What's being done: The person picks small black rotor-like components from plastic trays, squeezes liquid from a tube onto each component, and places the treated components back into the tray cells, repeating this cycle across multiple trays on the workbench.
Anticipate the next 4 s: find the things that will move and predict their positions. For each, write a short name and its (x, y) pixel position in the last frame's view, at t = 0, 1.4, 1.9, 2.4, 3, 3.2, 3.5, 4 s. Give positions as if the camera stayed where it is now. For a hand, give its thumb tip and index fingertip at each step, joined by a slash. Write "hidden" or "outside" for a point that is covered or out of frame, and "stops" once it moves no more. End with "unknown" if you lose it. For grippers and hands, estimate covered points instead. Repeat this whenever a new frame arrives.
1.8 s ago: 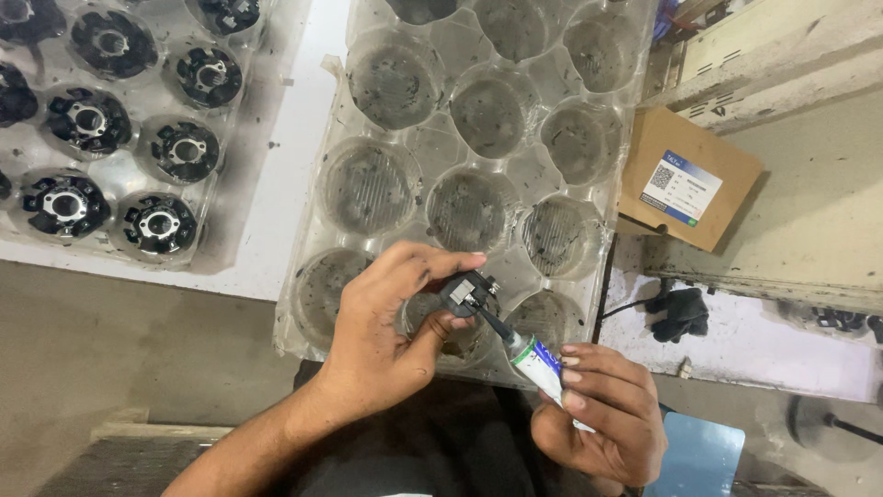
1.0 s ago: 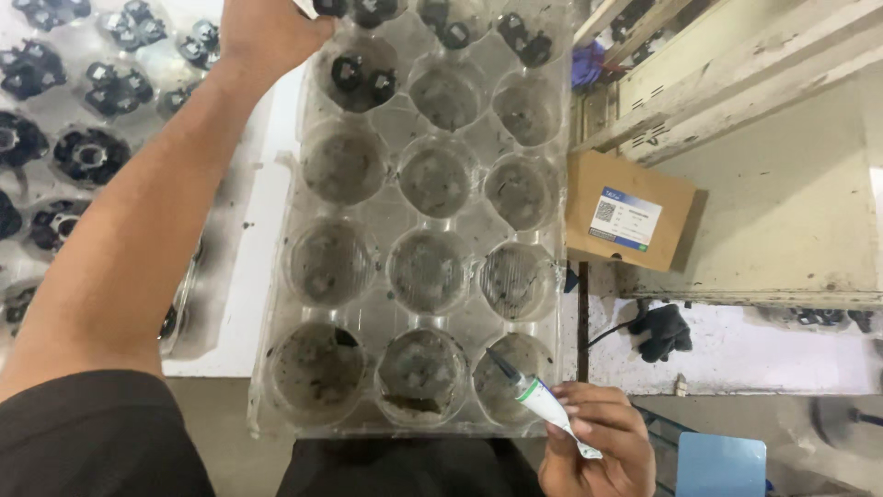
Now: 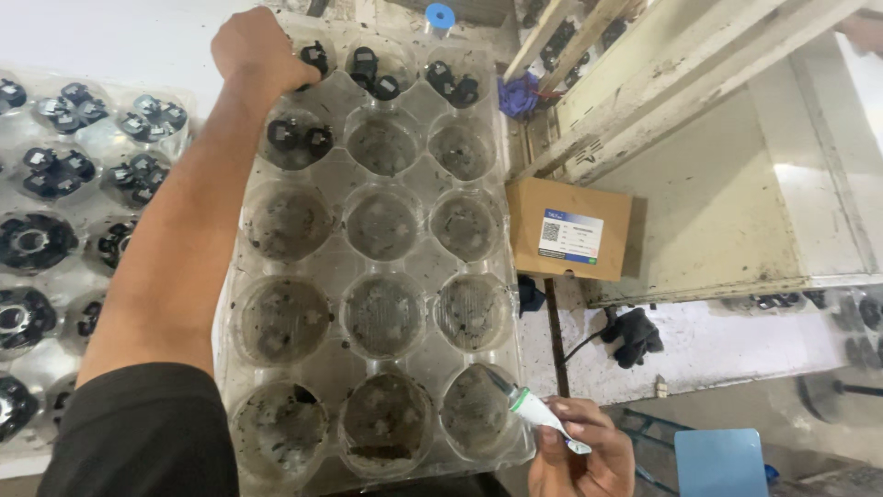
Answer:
white and blue adhesive tube: (537, 413) (461, 449) (461, 456) (462, 459) (476, 463) (463, 457) (463, 447) (461, 444)
small black component: (299, 79) (345, 436) (357, 444) (355, 442) (373, 446) (379, 450) (378, 443) (379, 435)
left hand: (316, 76)/(279, 50) (367, 437)/(355, 381) (380, 455)/(374, 394) (378, 453)/(369, 391) (386, 456)/(392, 397) (383, 462)/(398, 406) (383, 456)/(398, 401) (367, 445)/(406, 397)
right hand: (549, 422)/(573, 424) (466, 449)/(498, 457) (468, 453)/(496, 467) (479, 456)/(495, 473) (481, 463)/(514, 474) (471, 457)/(500, 471) (477, 447)/(497, 464) (476, 441)/(496, 459)

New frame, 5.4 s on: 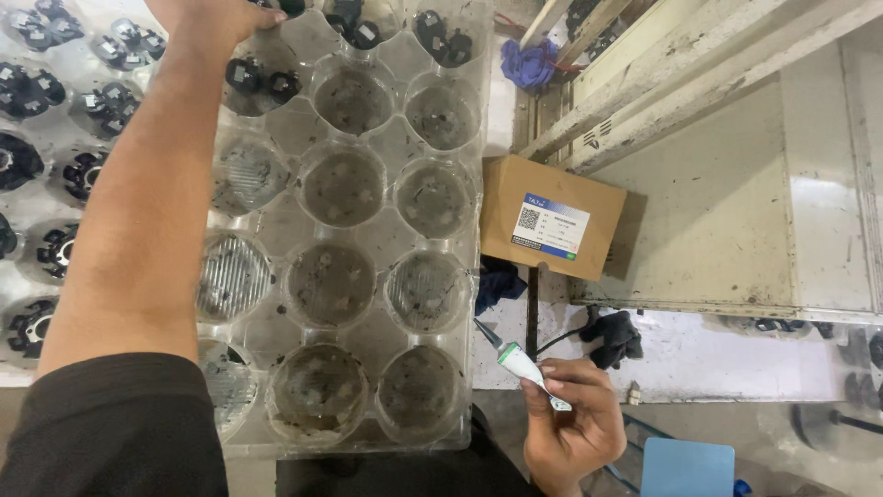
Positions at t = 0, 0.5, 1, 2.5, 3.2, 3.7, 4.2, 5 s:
white and blue adhesive tube: (520, 364) (519, 365) (541, 376) (376, 462) (390, 461) (413, 451) (403, 437) (467, 419)
small black component: (363, 34) (363, 34) (392, 18) (299, 406) (313, 402) (327, 409) (333, 404) (323, 197)
right hand: (528, 378)/(554, 383) (526, 378)/(551, 383) (553, 389)/(575, 383) (384, 462)/(397, 479) (407, 461)/(412, 482) (420, 455)/(436, 477) (417, 450)/(415, 462) (467, 434)/(501, 445)

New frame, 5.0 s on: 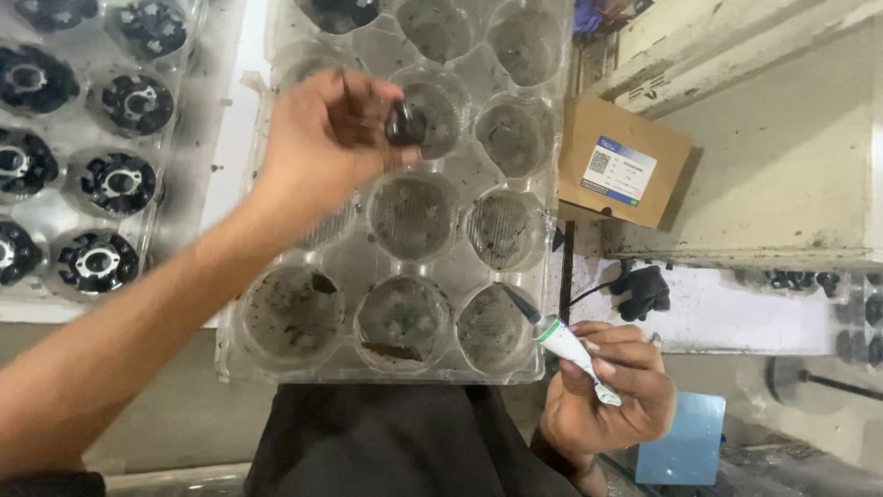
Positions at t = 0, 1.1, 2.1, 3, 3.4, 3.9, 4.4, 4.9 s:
white and blue adhesive tube: (564, 344) (693, 385) (672, 319) (580, 289) (586, 306) (583, 293) (605, 307) (653, 350)
dark blue cloth: (557, 239) (557, 239) (514, 230) (556, 270) (565, 281) (574, 290) (599, 303) (643, 342)
right hand: (568, 356)/(600, 367) (696, 393)/(724, 406) (680, 318)/(682, 309) (590, 288)/(588, 283) (650, 290)/(614, 267) (609, 355)/(603, 283) (651, 339)/(644, 311) (662, 349)/(668, 327)

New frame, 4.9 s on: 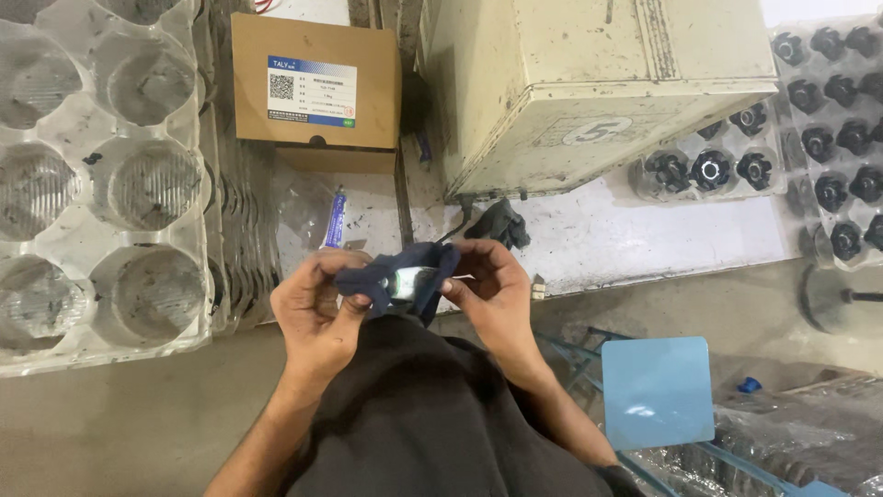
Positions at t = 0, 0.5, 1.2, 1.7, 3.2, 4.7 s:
white and blue adhesive tube: (410, 283) (415, 310) (438, 329) (438, 329) (418, 281) (436, 252)
dark blue cloth: (395, 276) (385, 289) (402, 310) (408, 305) (368, 251) (398, 248)
left hand: (373, 286)/(360, 267) (371, 301)/(363, 278) (385, 321)/(392, 297) (375, 318)/(397, 294) (368, 271)/(356, 252) (387, 253)/(387, 237)
right hand: (443, 281)/(452, 254) (463, 302)/(438, 257) (437, 339)/(426, 324) (420, 351)/(419, 324) (456, 293)/(426, 278) (440, 252)/(434, 238)

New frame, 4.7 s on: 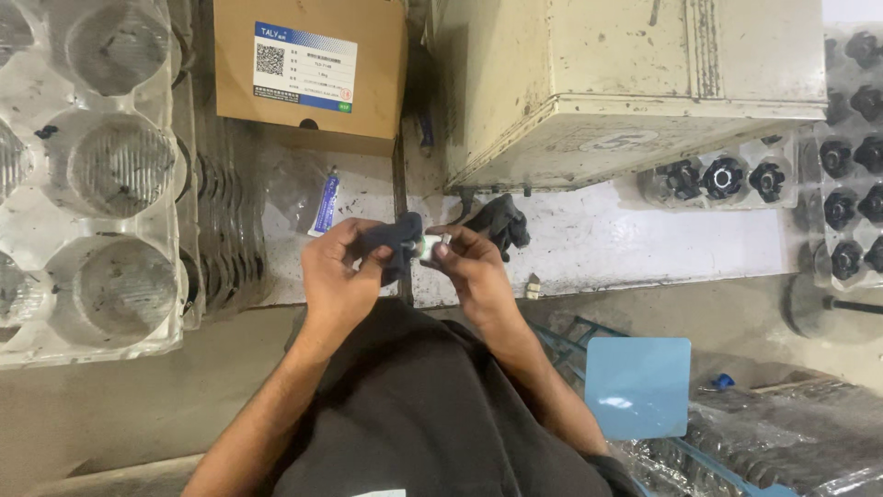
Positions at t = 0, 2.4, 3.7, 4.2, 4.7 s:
white and blue adhesive tube: (432, 248) (395, 273) (351, 218) (400, 286) (402, 326)
dark blue cloth: (392, 243) (400, 210) stops
small black component: hidden outside outside (233, 261) (283, 297)
left hand: (380, 247)/(381, 231) outside outside (251, 279)/(212, 236) (296, 311)/(272, 265)
right hand: (437, 248)/(431, 232) (413, 282)/(399, 269) (371, 225)/(358, 204) (397, 303)/(422, 274) (392, 338)/(422, 319)

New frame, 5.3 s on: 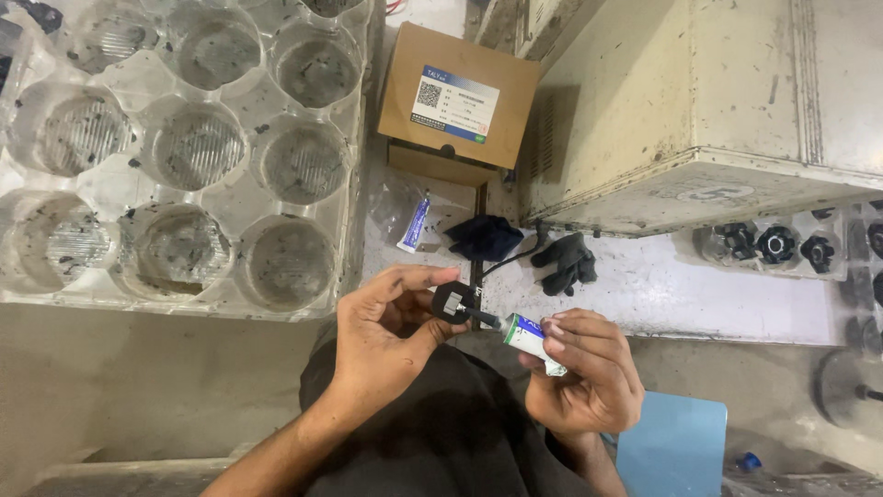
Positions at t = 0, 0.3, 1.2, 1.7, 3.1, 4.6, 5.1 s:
white and blue adhesive tube: (530, 338) (534, 343) (561, 336) (546, 325) (489, 264) (387, 291) (367, 241)
small black component: (454, 302) (452, 304) (474, 308) (481, 310) outside outside outside
left hand: (458, 319)/(453, 275) (458, 324)/(451, 278) (476, 330)/(482, 286) (476, 329)/(491, 291) outside outside (96, 34)/outside
right hand: (520, 345)/(553, 340) (523, 347)/(556, 346) (562, 340)/(591, 337) (539, 325)/(570, 325) (491, 272)/(513, 260) (389, 302)/(406, 296) (373, 257)/(394, 243)

